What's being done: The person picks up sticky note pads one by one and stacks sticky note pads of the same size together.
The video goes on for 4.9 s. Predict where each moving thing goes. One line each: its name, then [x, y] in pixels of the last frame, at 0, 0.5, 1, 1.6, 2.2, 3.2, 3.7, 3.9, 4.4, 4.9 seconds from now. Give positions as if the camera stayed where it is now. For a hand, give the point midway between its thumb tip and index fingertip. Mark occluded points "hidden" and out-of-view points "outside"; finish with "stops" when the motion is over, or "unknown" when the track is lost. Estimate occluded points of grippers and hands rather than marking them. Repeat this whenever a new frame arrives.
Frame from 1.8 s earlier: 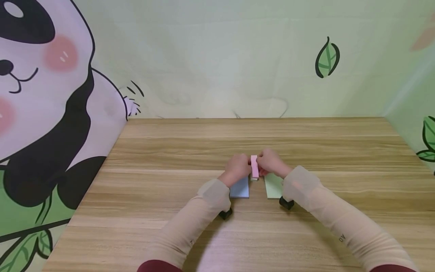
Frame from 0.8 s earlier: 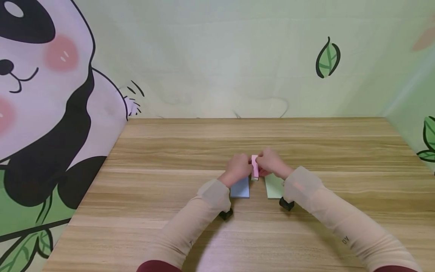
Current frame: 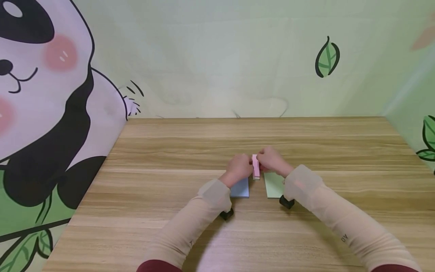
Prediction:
right hand: [252, 158] [251, 157] [251, 156] [252, 146] [248, 151] [248, 152] [248, 152] [249, 151] [257, 149] [255, 152]

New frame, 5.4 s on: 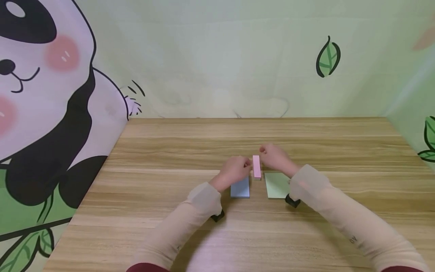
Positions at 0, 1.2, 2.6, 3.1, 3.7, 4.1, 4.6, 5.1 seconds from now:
left hand: [246, 164] [234, 169] [228, 177] [228, 177] [228, 177] [228, 177] [226, 177] [228, 169]
right hand: [255, 152] [255, 163] [244, 174] [244, 175] [244, 174] [244, 174] [247, 172] [254, 170]

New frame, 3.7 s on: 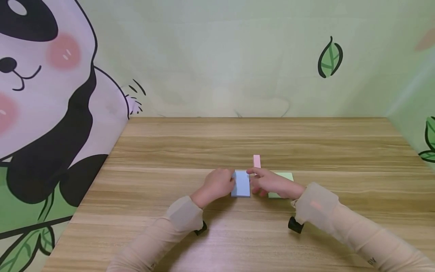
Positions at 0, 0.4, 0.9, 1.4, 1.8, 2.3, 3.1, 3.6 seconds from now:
left hand: [229, 177] [229, 177] [227, 177] [229, 168] [238, 169] [247, 172] stops
right hand: [244, 174] [245, 174] [247, 172] [254, 170] [258, 163] [257, 166] stops

